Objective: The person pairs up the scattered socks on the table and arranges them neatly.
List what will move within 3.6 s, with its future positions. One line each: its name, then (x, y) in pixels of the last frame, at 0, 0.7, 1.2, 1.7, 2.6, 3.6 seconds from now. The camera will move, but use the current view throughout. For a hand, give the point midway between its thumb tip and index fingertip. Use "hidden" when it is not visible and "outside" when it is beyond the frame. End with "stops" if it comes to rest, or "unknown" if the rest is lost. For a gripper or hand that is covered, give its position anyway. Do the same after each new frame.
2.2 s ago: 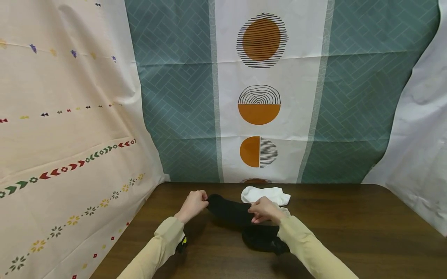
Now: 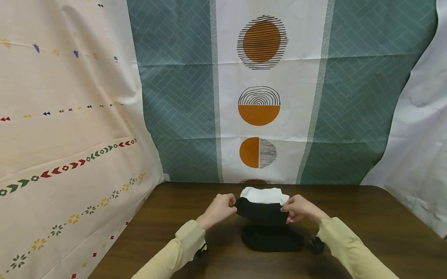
black sock: (263, 213) (270, 220) (275, 228) (275, 232) stops
left hand: (232, 207) (241, 218) (246, 227) (245, 231) (243, 237) (250, 229)
right hand: (280, 212) (290, 218) (294, 224) (293, 228) (294, 232) (292, 232)

